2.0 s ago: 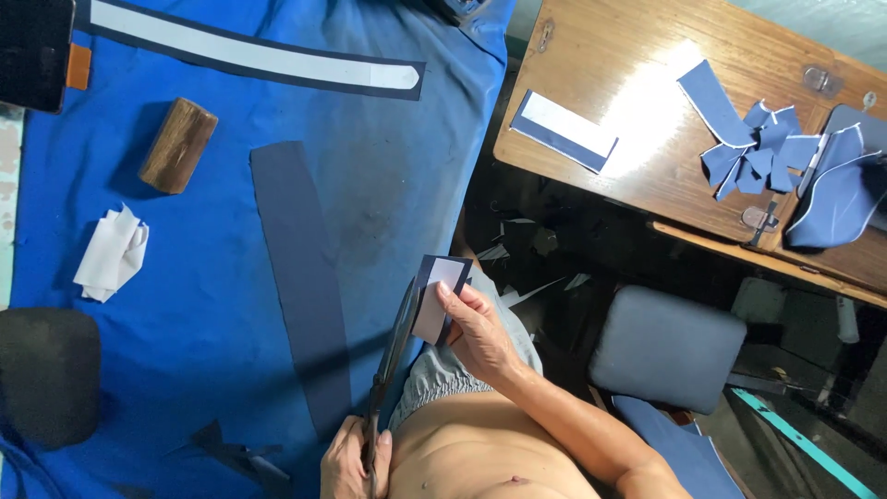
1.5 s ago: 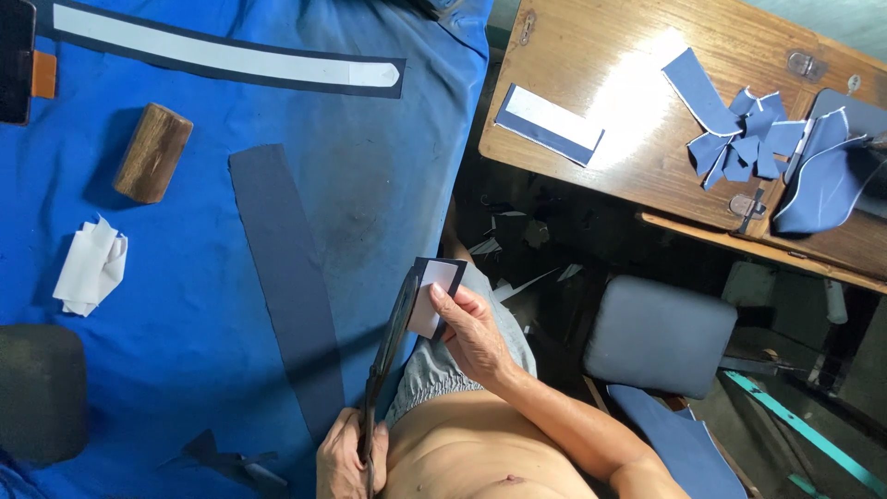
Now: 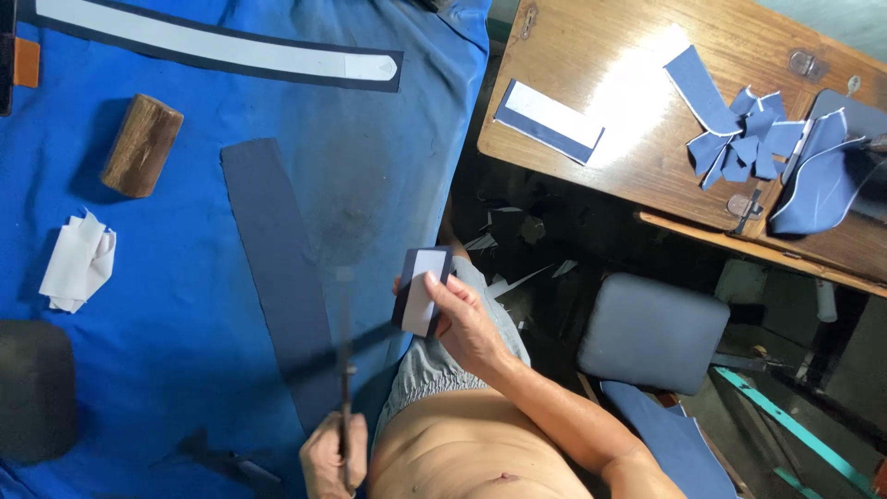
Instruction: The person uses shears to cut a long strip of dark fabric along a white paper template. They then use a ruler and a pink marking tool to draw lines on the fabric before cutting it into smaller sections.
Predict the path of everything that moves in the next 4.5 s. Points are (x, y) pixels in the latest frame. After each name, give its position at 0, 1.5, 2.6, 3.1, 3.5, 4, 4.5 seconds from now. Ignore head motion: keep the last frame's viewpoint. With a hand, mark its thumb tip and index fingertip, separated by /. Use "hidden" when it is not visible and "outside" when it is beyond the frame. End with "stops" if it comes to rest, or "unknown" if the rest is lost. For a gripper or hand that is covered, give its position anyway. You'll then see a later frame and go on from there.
large metal tailor's shears: (345, 371) (172, 429) stops
dark fabric strip with white template: (421, 291) (684, 145) (545, 119) stops
plain long dark fabric strip: (281, 277) (281, 277) (281, 277) (289, 312) (235, 298) (231, 330) (310, 261)
steam iron with black handle: (427, 4) (427, 4) outside (347, 49) stops
left hand: (355, 417)/(351, 442) (533, 258)/(514, 260) (299, 377)/(299, 371) (253, 188)/(218, 189) (193, 183)/(181, 182) (144, 470)/(154, 474) (307, 398)/(308, 398)
right hand: (429, 278)/(408, 280) (778, 94)/(798, 51) outside (315, 59)/(357, 38) (325, 162)/(258, 59) (257, 204)/(249, 189) (176, 158)/(113, 138)

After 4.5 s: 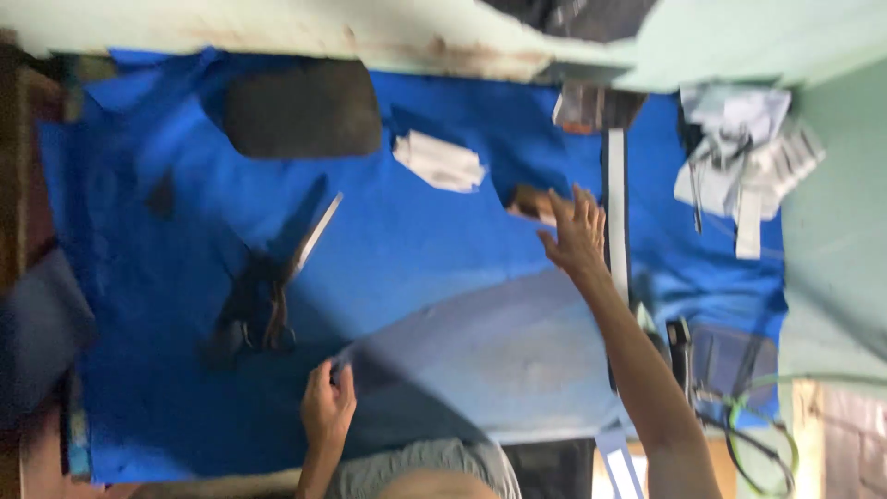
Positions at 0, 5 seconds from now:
plain long dark fabric strip: (464, 326) (451, 295)
right hand: (541, 231)/(551, 194) (290, 427)/(299, 412)

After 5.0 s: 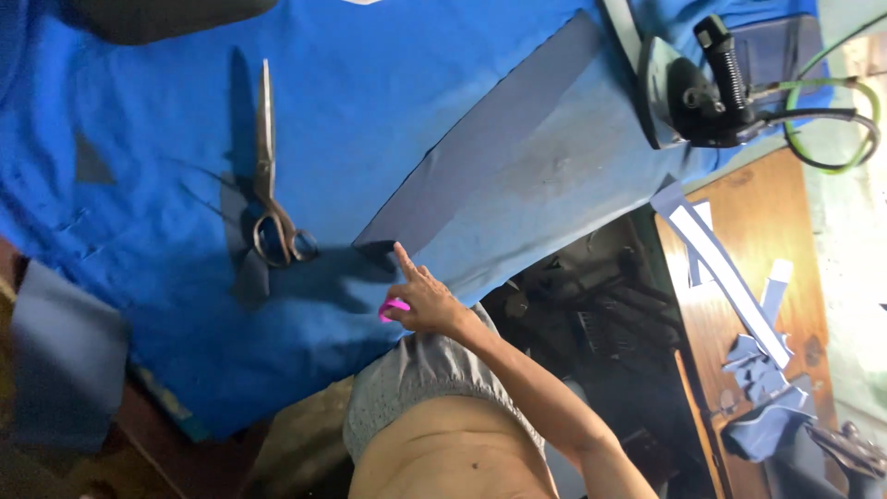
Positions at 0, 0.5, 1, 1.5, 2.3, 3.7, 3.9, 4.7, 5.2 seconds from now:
pink tailor's chalk: (394, 309) (442, 319) (565, 310) (506, 345) (479, 330) (507, 195) (513, 178) (427, 257) (463, 239)
clear plastic ruler: hidden hidden hidden (465, 170) (470, 178) (473, 179) (472, 178) (480, 171) (487, 165)
right hand: (382, 322)/(382, 308) (436, 330)/(429, 318) (570, 307)/(564, 307) (511, 338)/(505, 342) (486, 328)/(479, 328) (506, 200)/(523, 192) (511, 182)/(528, 175) (421, 258)/(430, 250) (465, 243)/(473, 231)

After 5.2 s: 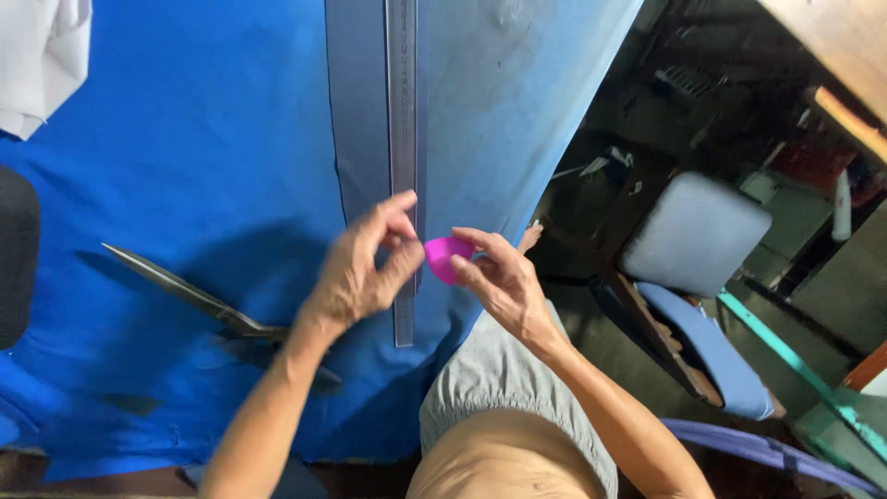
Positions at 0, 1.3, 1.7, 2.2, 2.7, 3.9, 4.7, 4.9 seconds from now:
pink tailor's chalk: (448, 258) (366, 127) (376, 110) (380, 110) (381, 111) (379, 100) stops
left hand: (427, 251)/(421, 197) (377, 147)/(355, 108) (386, 130)/(369, 92) (391, 131)/(376, 91) (388, 131)/(371, 91) (388, 118)/(372, 78) stops
right hand: (453, 265)/(452, 232) (405, 259)/(403, 172) (406, 257)/(403, 170) stops

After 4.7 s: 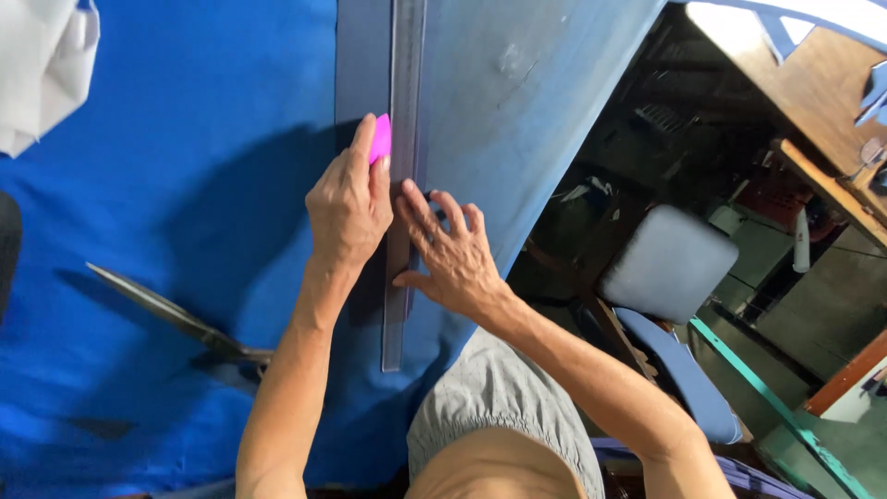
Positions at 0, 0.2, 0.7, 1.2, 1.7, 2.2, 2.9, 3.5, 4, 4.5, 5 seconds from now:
pink tailor's chalk: (380, 139) (379, 141) (378, 182) (325, 334) (325, 260) (338, 232) (338, 139) (347, 124) (345, 124) (346, 124) (356, 306)
clear plastic ruler: (402, 173) (401, 176) (402, 181) (389, 186) (377, 190) (376, 197) (376, 191) (375, 184) (376, 171) stops
left hand: (386, 156)/(373, 118) (383, 157)/(372, 122) (382, 202)/(377, 166) (328, 346)/(317, 320) (325, 273)/(307, 244) (340, 245)/(322, 215) (341, 155)/(323, 118) (354, 138)/(338, 102) (348, 142)/(334, 106) (351, 141)/(333, 109) (354, 323)/(357, 293)
right hand: (398, 284)/(398, 199) (401, 283)/(398, 200) (400, 282)/(396, 201) (384, 284)/(381, 200) (374, 285)/(371, 197) (374, 285)/(371, 197) (372, 283)/(371, 194) (372, 281)/(372, 193) (378, 278)/(370, 194) stops

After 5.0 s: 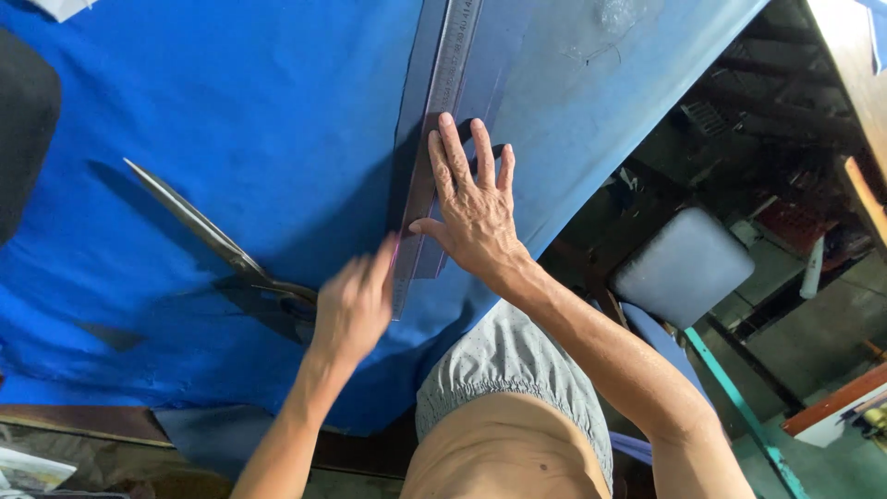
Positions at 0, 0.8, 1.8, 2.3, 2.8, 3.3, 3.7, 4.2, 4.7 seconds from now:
pink tailor's chalk: (394, 252) (462, 303) (481, 261) (483, 297) (550, 202) (648, 180) (613, 193) (522, 66) (489, 60)
clear plastic ruler: (438, 118) (417, 180) (449, 80) (434, 340) (409, 268) (405, 263) (404, 266) (412, 257) (404, 252)
left hand: (388, 270)/(397, 239) (390, 335)/(368, 322) (518, 306)/(505, 298) (424, 380)/(380, 370) (404, 318)/(392, 301) (399, 309)/(386, 295) (400, 310)/(388, 297) (406, 310)/(385, 294) (409, 305)/(388, 287)
right hand: (416, 229)/(427, 137) (464, 303)/(450, 295) (483, 263)/(472, 266) (487, 312)/(473, 287) (534, 212)/(536, 196) (646, 185)/(648, 183) (612, 196)/(614, 190) (521, 78)/(520, 56) (488, 73)/(477, 59)

